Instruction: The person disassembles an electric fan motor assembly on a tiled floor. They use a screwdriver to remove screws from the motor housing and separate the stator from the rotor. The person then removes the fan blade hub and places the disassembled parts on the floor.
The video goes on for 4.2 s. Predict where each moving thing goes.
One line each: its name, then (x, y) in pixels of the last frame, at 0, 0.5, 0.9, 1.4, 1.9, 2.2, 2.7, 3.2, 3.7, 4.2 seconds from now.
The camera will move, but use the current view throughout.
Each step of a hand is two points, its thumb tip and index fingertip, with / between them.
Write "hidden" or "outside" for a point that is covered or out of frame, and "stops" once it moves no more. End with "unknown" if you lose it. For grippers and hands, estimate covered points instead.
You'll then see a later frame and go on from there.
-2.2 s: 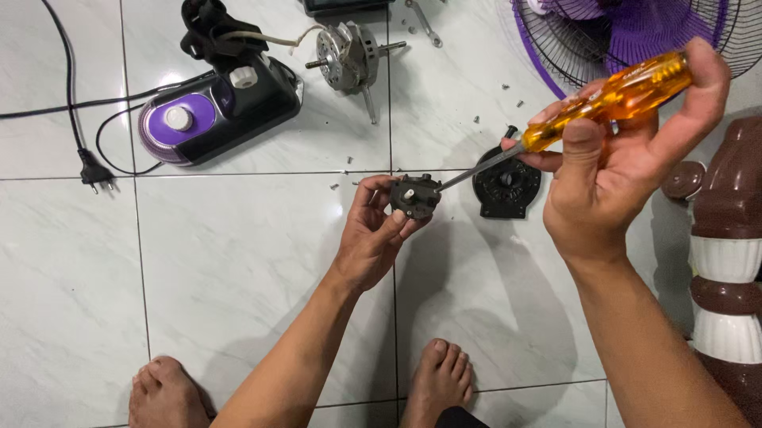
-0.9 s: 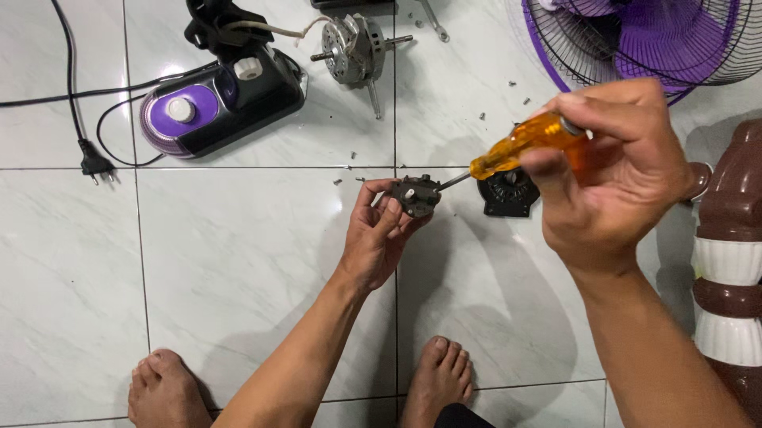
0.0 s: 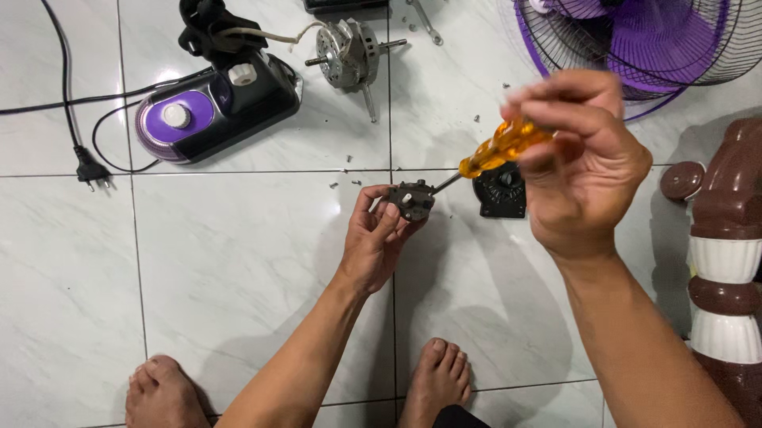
orange-handled screwdriver: (492, 155) (492, 152) (491, 156) (492, 146) (496, 142) (497, 150) (501, 141) (502, 123) (455, 213) (448, 235)
black gearbox housing with white gears: (413, 201) (415, 202) (413, 204) (412, 202) (416, 203) (417, 202) (417, 203) (417, 200) (400, 191) (407, 193)
small black gearbox cover: (412, 202) (414, 204) (413, 205) (412, 203) (416, 204) (417, 204) (417, 204) (417, 201) (399, 193) (407, 196)
left hand: (394, 206)/(395, 192) (397, 206)/(400, 192) (396, 206)/(398, 194) (395, 207)/(396, 193) (398, 206)/(398, 194) (399, 207)/(400, 193) (401, 207)/(401, 195) (399, 205)/(401, 193) (381, 198)/(380, 183) (388, 200)/(387, 185)
right hand: (538, 140)/(528, 119) (536, 136)/(528, 117) (526, 137)/(529, 114) (548, 123)/(529, 104) (560, 112)/(543, 107) (569, 112)/(541, 102) (567, 110)/(545, 88) (481, 137)/(554, 60) (446, 200)/(461, 157) (436, 183)/(444, 186)

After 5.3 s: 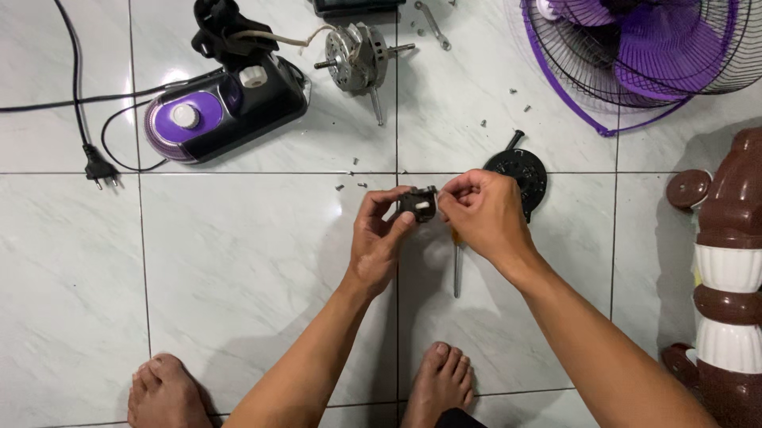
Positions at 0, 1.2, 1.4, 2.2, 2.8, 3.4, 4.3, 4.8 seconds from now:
orange-handled screwdriver: (456, 241) (461, 226) (466, 223) (535, 157) (531, 162) (503, 175) (471, 182) (473, 164)
black gearbox housing with white gears: (418, 204) (400, 206) (404, 204) (424, 197) (426, 197) (422, 201) (418, 205) (416, 197)
small black gearbox cover: (419, 208) (399, 209) (403, 207) (423, 199) (425, 198) (422, 202) (416, 206) (415, 198)
small metal screw: (437, 196) (424, 175) (424, 175) hidden hidden hidden hidden hidden
left hand: (411, 215)/(403, 197) (383, 215)/(383, 198) (388, 216)/(386, 197) (413, 210)/(408, 183) (414, 210)/(409, 184) (413, 210)/(409, 189) (407, 213)/(402, 195) (407, 204)/(401, 187)
right hand: (442, 197)/(444, 195) (450, 219)/(469, 164) (460, 209)/(479, 163) (520, 165)/(626, 110) (511, 177)/(618, 126) (493, 182)/(561, 122) (495, 157)/(494, 125) (526, 129)/(512, 108)

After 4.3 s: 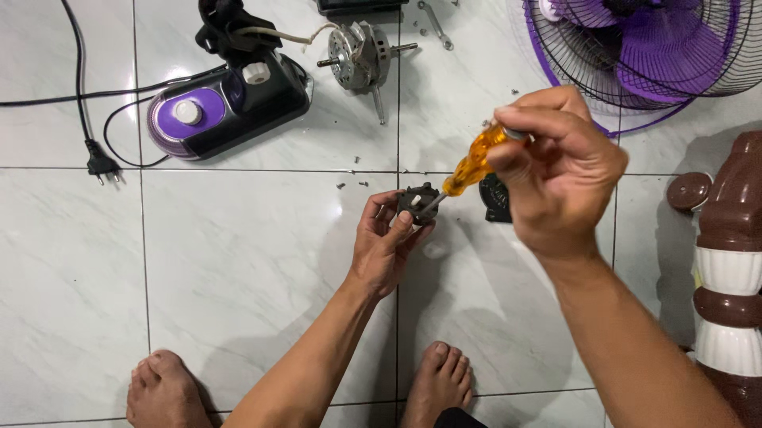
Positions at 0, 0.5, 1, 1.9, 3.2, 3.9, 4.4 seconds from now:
orange-handled screwdriver: (469, 169) (472, 153) (482, 153) (485, 141) (485, 147) (471, 126) (496, 160)
black gearbox housing with white gears: (419, 203) (417, 195) (419, 192) (421, 189) (421, 190) (421, 188) (401, 182)
small black gearbox cover: (418, 204) (417, 196) (419, 193) (421, 190) (421, 192) (421, 189) (399, 185)
left hand: (409, 211)/(404, 194) (408, 203)/(402, 186) (411, 201)/(404, 184) (411, 198)/(404, 181) (413, 200)/(406, 181) (411, 200)/(404, 180) (391, 193)/(385, 175)
right hand: (493, 146)/(492, 116) (524, 119)/(510, 100) (526, 106)/(511, 101) (542, 87)/(512, 71) (549, 82)/(515, 77) (449, 145)/(511, 36) (495, 143)/(529, 80)

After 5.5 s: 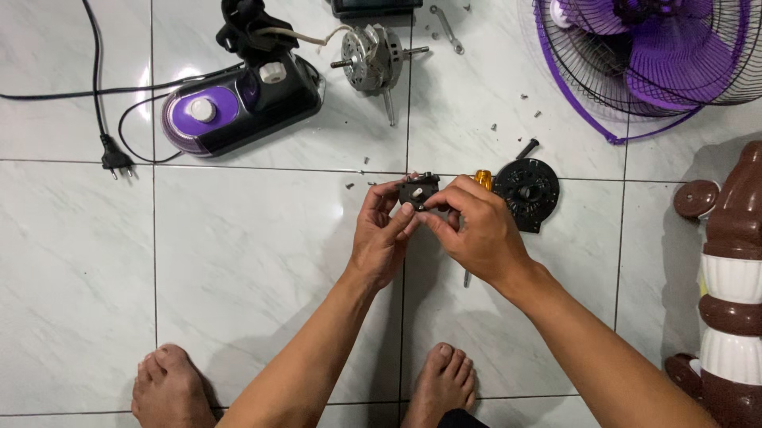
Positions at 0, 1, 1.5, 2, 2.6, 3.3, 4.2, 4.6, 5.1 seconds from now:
black gearbox housing with white gears: (419, 193) (380, 182) (390, 185) (438, 197) (446, 185) (461, 170) (460, 174) (451, 175) (452, 180)
small black gearbox cover: (418, 195) (379, 186) (389, 188) (438, 199) (443, 179) hidden hidden (450, 161) (449, 180)
small metal screw: (420, 209) (420, 186) (418, 185) hidden hidden hidden hidden hidden hidden
left hand: (410, 205)/(404, 185) (370, 195)/(363, 178) (378, 199)/(374, 178) (425, 211)/(424, 184) (421, 184)/(430, 171) (393, 171)/(439, 174) (394, 174)/(438, 176) (401, 174)/(432, 165) (455, 210)/(437, 162)
right hand: (421, 219)/(429, 208) (423, 187)/(426, 185) (438, 176)/(440, 166) (455, 186)/(455, 176) (463, 209)/(464, 176) (487, 170)/(471, 170) (484, 176)/(470, 172) (466, 192)/(474, 166) (467, 195)/(467, 184)

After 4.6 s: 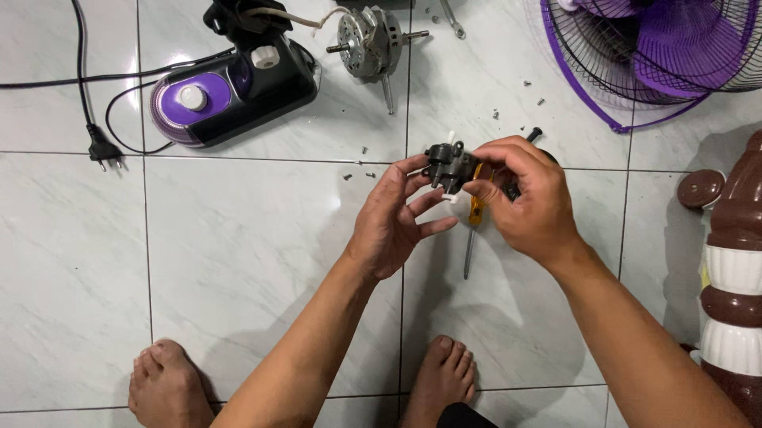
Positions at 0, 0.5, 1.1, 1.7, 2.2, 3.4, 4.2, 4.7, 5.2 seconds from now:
black gearbox housing with white gears: (450, 168) (450, 174) (448, 187) (451, 200) (454, 191) (458, 195) (453, 202) (453, 203) (449, 196)
small black gearbox cover: (449, 153) (448, 174) (446, 190) (450, 204) (453, 190) (462, 195) (465, 202) (466, 203) (467, 194)
left hand: (396, 168)/(431, 156) (453, 206)/(435, 154) (440, 213)/(434, 167) (443, 224)/(441, 179) (442, 209)/(441, 177) (453, 220)/(447, 179) (456, 225)/(455, 183) (456, 225)/(458, 185) (456, 219)/(454, 176)
right hand: (466, 186)/(474, 158) (467, 189)/(466, 178) (462, 207)/(462, 192) (466, 188)/(471, 182) (471, 178)/(471, 171) (471, 219)/(455, 176) (468, 231)/(464, 189) (473, 228)/(467, 187) (466, 220)/(462, 184)

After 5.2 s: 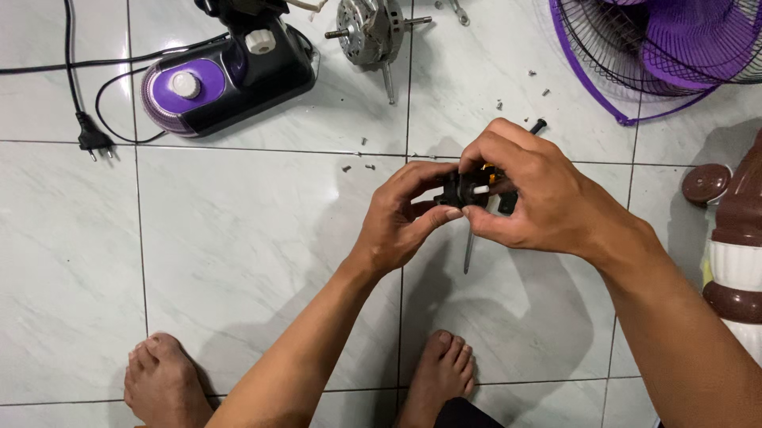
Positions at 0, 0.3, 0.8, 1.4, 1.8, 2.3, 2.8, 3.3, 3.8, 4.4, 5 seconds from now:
black gearbox housing with white gears: (454, 190) (453, 190) (450, 188) (452, 186) (440, 179) (416, 175) (404, 173) (410, 176) (410, 176) (412, 176) (434, 204)
small black gearbox cover: (473, 189) (474, 189) (474, 185) (478, 188) (524, 156) (483, 148) (467, 139) (466, 135) (477, 133) (472, 134) (467, 136)
left hand: (460, 214)/(459, 170) (460, 214)/(459, 170) (459, 210)/(453, 168) (452, 209)/(444, 169) (432, 204)/(426, 163) (410, 199)/(403, 162) (401, 197)/(390, 160) (405, 200)/(395, 162) (406, 201)/(396, 162) (407, 200)/(397, 162) (416, 234)/(417, 180)
right hand: (471, 215)/(468, 178) (470, 217)/(468, 175) (460, 216)/(458, 164) (471, 216)/(472, 165) (524, 178)/(527, 133) (487, 159)/(488, 129) (471, 150)/(477, 122) (475, 155)/(466, 107) (481, 150)/(468, 107) (472, 150)/(444, 116) (485, 145)/(494, 113)

